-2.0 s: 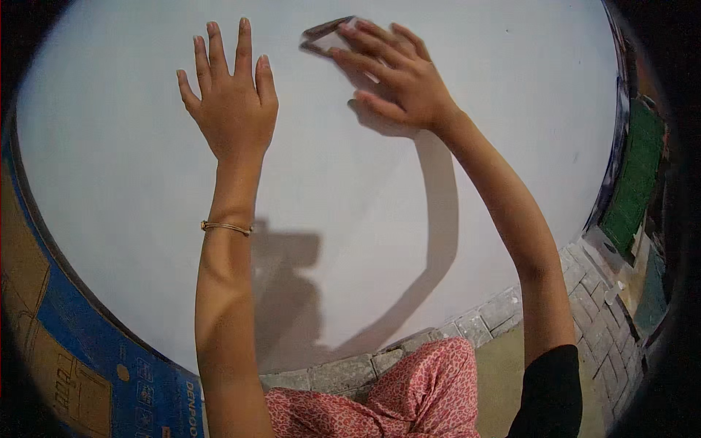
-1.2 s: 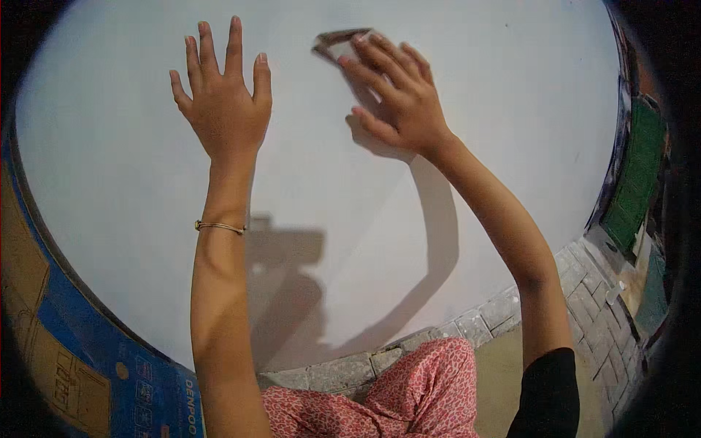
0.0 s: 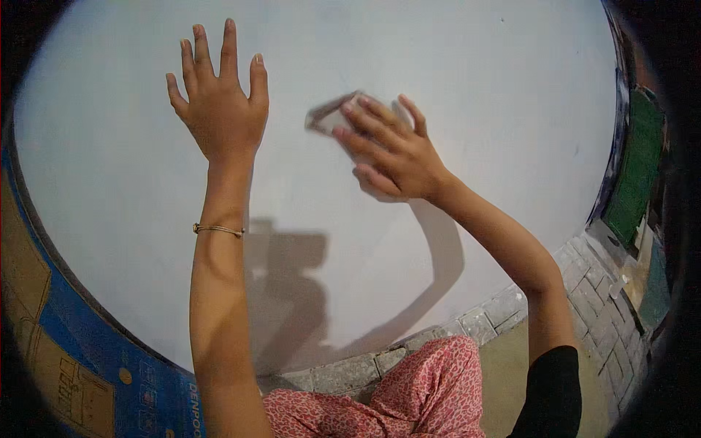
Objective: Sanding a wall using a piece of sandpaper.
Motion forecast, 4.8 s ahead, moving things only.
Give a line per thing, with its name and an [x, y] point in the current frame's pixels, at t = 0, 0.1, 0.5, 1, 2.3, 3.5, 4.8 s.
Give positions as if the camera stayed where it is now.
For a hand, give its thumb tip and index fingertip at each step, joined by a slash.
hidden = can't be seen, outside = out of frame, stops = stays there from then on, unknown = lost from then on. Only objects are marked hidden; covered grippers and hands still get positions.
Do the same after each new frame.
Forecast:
folded piece of sandpaper: [340, 115] [338, 127] [375, 96] [391, 91] [369, 168] [370, 192] [366, 236]
right hand: [362, 164]/[339, 132] [367, 167]/[342, 138] [384, 158]/[368, 118] [379, 161]/[374, 116] [386, 205]/[373, 172] [379, 235]/[367, 205] [378, 265]/[368, 238]

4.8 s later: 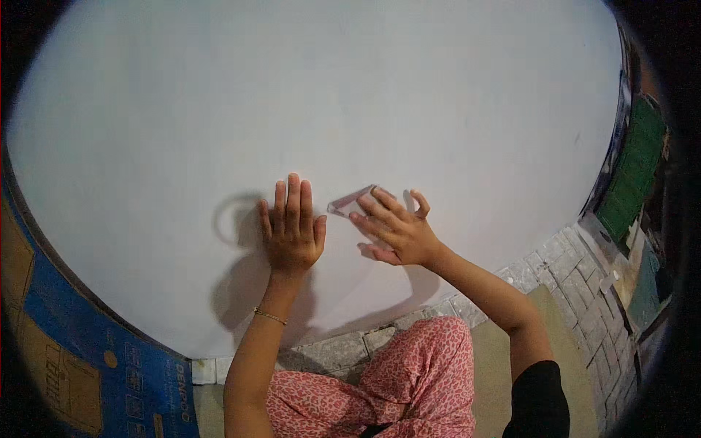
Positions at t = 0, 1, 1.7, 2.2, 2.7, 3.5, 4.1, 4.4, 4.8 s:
folded piece of sandpaper: [359, 205] [370, 214] [380, 212] [428, 193] [412, 223] [478, 122] [289, 31] [361, 60] [418, 96]
left hand: [320, 216]/[303, 182] [320, 217]/[303, 185] [318, 217]/[302, 185] [320, 222]/[305, 190] [322, 230]/[310, 201] [324, 243]/[308, 215] [290, 216]/[263, 178] [300, 215]/[245, 157] [303, 187]/[251, 143]
right hand: [371, 237]/[361, 207] [378, 245]/[372, 215] [384, 244]/[380, 214] [403, 238]/[408, 206] [406, 252]/[409, 223] [440, 166]/[454, 133] [310, 79]/[296, 45] [381, 95]/[360, 74] [434, 132]/[419, 106]

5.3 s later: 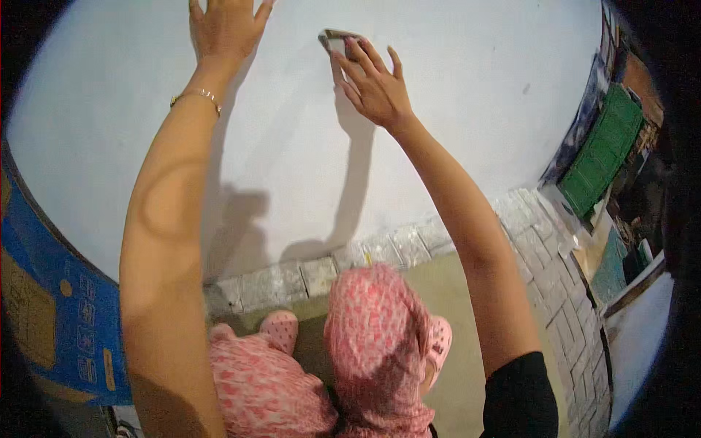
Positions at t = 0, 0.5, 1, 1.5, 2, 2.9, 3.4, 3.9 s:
folded piece of sandpaper: [342, 45] outside hidden hidden hidden hidden hidden hidden
left hand: [276, 7]/outside outside outside unknown
right hand: [346, 82]/[342, 53] [412, 7]/outside unknown

